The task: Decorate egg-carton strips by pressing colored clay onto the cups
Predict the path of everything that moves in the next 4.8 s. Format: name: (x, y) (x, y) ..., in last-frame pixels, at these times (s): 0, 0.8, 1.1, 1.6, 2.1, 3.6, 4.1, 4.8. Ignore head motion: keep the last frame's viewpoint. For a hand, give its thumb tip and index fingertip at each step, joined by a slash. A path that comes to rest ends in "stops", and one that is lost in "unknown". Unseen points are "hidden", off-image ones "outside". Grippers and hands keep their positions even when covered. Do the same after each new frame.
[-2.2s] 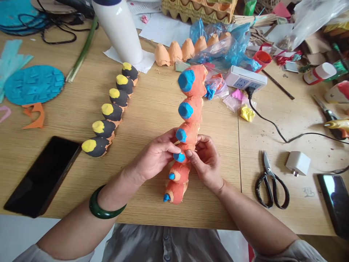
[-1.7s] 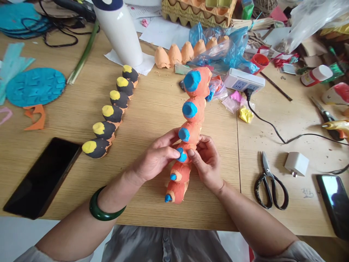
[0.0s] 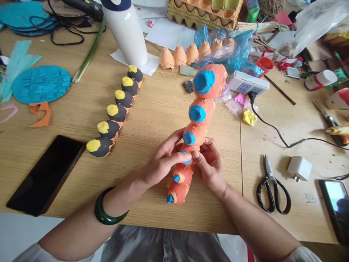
left hand: (193, 153)/(197, 136) (193, 148)/(198, 137) (191, 146)/(197, 134) (191, 153)/(193, 142) (189, 150)/(201, 135) (191, 146)/(200, 135) (194, 151)/(199, 135) (195, 153)/(197, 135)
right hand: (194, 151)/(196, 143) (197, 145)/(194, 140) (198, 145)/(195, 140) (192, 150)/(191, 144) (200, 144)/(195, 140) (199, 142)/(195, 140) (199, 143)/(195, 139) (196, 144)/(194, 139)

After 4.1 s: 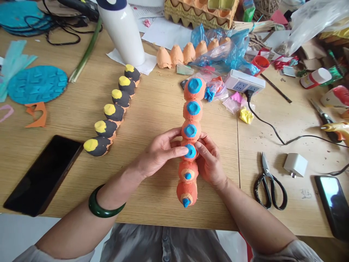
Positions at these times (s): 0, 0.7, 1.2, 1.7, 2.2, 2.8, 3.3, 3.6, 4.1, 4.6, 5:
left hand: (191, 149)/(196, 133) (192, 151)/(194, 133) (194, 154)/(195, 135) (194, 153)/(195, 133) (191, 151)/(197, 131) (187, 139)/(194, 137) (189, 149)/(189, 142) (188, 148)/(194, 137) (193, 150)/(195, 136) (195, 151)/(195, 134) (198, 162)/(192, 133)
right hand: (196, 140)/(193, 137) (193, 142)/(191, 137) (191, 144)/(190, 139) (198, 139)/(194, 135) (199, 138)/(194, 135) (194, 144)/(192, 139) (187, 146)/(187, 141) (191, 142)/(190, 137) (194, 140)/(192, 136) (192, 140)/(191, 135) (195, 139)/(192, 136)

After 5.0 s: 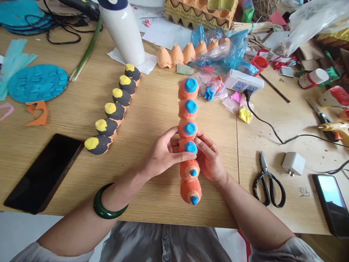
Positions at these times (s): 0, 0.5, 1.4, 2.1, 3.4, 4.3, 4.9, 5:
orange egg-carton strip with blue clay tips: (188, 130) (190, 132) (185, 134) (175, 123) (186, 127) (185, 125) stops
left hand: (198, 160)/(192, 131) (198, 159)/(193, 133) (188, 145)/(190, 137) (179, 132)/(178, 127) (186, 141)/(190, 130) (186, 138)/(189, 130) (188, 144)/(188, 126) (189, 147)/(190, 127)
right hand: (195, 138)/(192, 135) (197, 139)/(193, 134) (189, 144)/(188, 139) (192, 130)/(185, 131) (192, 132)/(184, 138) (195, 132)/(190, 137) stops

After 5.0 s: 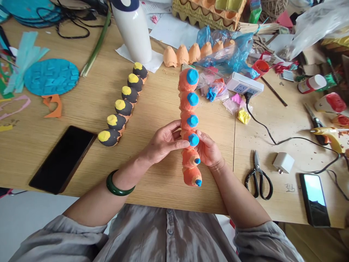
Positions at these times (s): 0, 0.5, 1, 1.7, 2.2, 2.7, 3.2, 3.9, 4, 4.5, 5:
left hand: (191, 144)/(192, 126) (193, 145)/(191, 125) (190, 139)/(190, 127) (192, 141)/(190, 124) (191, 144)/(191, 121) (185, 146)/(189, 127) (191, 146)/(193, 121) (192, 144)/(188, 118) (193, 145)/(187, 116) (191, 139)/(191, 121) (191, 138)/(189, 123)
right hand: (196, 131)/(192, 135) (196, 129)/(191, 135) (192, 129)/(189, 135) (193, 128)/(190, 134) (194, 126)/(189, 133) (188, 130)/(185, 135) (194, 127)/(190, 135) (195, 128)/(190, 135) (196, 129)/(190, 134) (195, 130)/(190, 135) (193, 130)/(189, 135)

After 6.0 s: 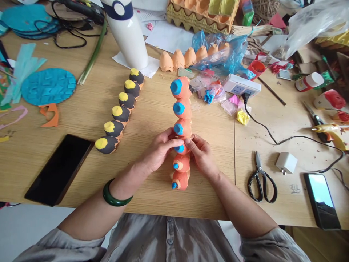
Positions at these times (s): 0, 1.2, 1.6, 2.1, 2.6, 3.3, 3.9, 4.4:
left hand: (184, 139)/(184, 136) (190, 143)/(188, 128) (189, 141)/(187, 129) (185, 137)/(186, 134) (185, 141)/(183, 138) (192, 149)/(184, 137) (193, 154)/(187, 127) (192, 151)/(189, 130)
right hand: (185, 138)/(186, 146) (193, 133)/(190, 139) (192, 133)/(189, 139) (189, 137)/(187, 142) (185, 138)/(186, 145) (184, 138)/(184, 144) (191, 133)/(189, 140) (194, 132)/(189, 140)

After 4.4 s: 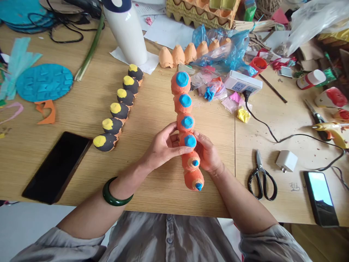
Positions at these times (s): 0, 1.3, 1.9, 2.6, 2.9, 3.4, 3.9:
orange egg-carton strip with blue clay tips: (186, 124) (184, 128) (194, 121) (204, 113) (191, 105) (193, 102) (196, 99)
left hand: (193, 149)/(189, 128) (187, 139)/(188, 133) (184, 129)/(183, 120) (195, 142)/(196, 133) (189, 133)/(186, 128) (190, 136)/(187, 127) (189, 138)/(188, 126)
right hand: (194, 129)/(190, 138) (189, 137)/(185, 139) (199, 127)/(196, 133) (203, 123)/(197, 128) (196, 125)/(191, 134) (189, 134)/(188, 138) (191, 134)/(189, 135)

